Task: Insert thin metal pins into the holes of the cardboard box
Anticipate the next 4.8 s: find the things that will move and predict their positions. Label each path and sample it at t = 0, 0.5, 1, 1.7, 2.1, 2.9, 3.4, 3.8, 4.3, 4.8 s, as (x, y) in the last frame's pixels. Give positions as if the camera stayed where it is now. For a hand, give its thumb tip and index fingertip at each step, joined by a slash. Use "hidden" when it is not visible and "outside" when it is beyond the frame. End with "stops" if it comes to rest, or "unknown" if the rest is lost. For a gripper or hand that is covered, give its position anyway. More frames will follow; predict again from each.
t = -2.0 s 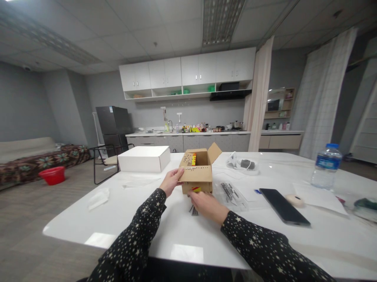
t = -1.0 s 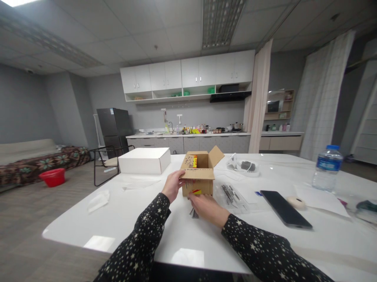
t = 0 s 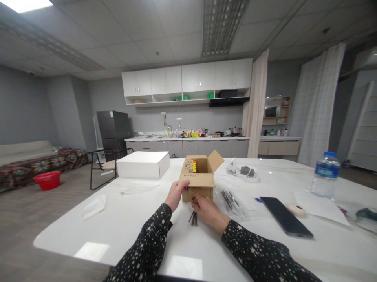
thin metal pin: hidden (193, 198) (186, 203) (202, 157) (206, 162) (212, 165) (211, 167) stops
left hand: (190, 180)/(192, 179) (176, 175)/(187, 181) (177, 187)/(172, 198) (185, 193)/(178, 202) (187, 195)/(181, 204) (193, 196)/(187, 206) unknown
right hand: (194, 203)/(192, 200) (195, 199)/(192, 199) (188, 205)/(188, 207) (203, 154)/(202, 157) (206, 158)/(205, 160) (211, 162)/(211, 164) (210, 164)/(209, 166) (210, 165)/(208, 168) stops

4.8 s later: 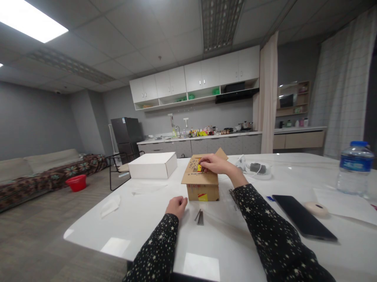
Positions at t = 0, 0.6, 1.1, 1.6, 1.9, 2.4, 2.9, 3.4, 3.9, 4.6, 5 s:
right hand: (201, 165)/(198, 166) (201, 163)/(197, 165) (201, 164)/(198, 166) (200, 165)/(200, 168) (200, 165)/(201, 169) (200, 168)/(202, 171) (202, 169)/(204, 172) (202, 169)/(203, 173) (202, 170)/(202, 172) (201, 169)/(200, 172) (201, 171)/(198, 173)

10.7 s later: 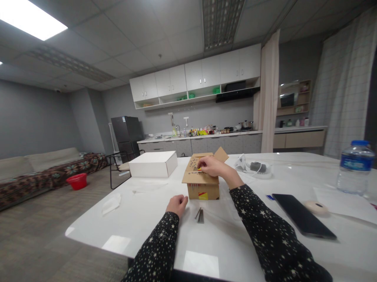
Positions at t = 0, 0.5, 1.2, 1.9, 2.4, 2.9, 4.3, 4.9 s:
right hand: (202, 170)/(198, 170) (202, 168)/(197, 170) (202, 170)/(198, 170) (203, 171)/(198, 171) (195, 168)/(194, 171) (181, 222)/(181, 224) (191, 223)/(186, 212) (194, 223)/(191, 215)

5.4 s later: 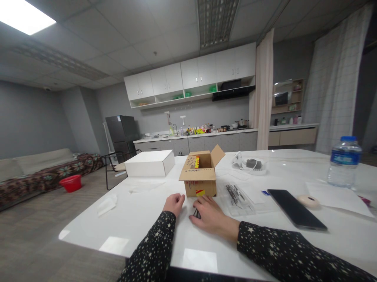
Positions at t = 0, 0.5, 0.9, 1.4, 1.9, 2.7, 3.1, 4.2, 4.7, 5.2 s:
thin metal pin: hidden hidden hidden hidden (192, 203) (189, 201) (178, 200) (195, 164) stops
right hand: (192, 217)/(194, 211) (192, 216)/(195, 212) (192, 216)/(196, 212) (192, 212)/(195, 210) (192, 202)/(194, 207) (188, 202)/(190, 206) (177, 202)/(180, 206) (193, 161)/(196, 164) stops

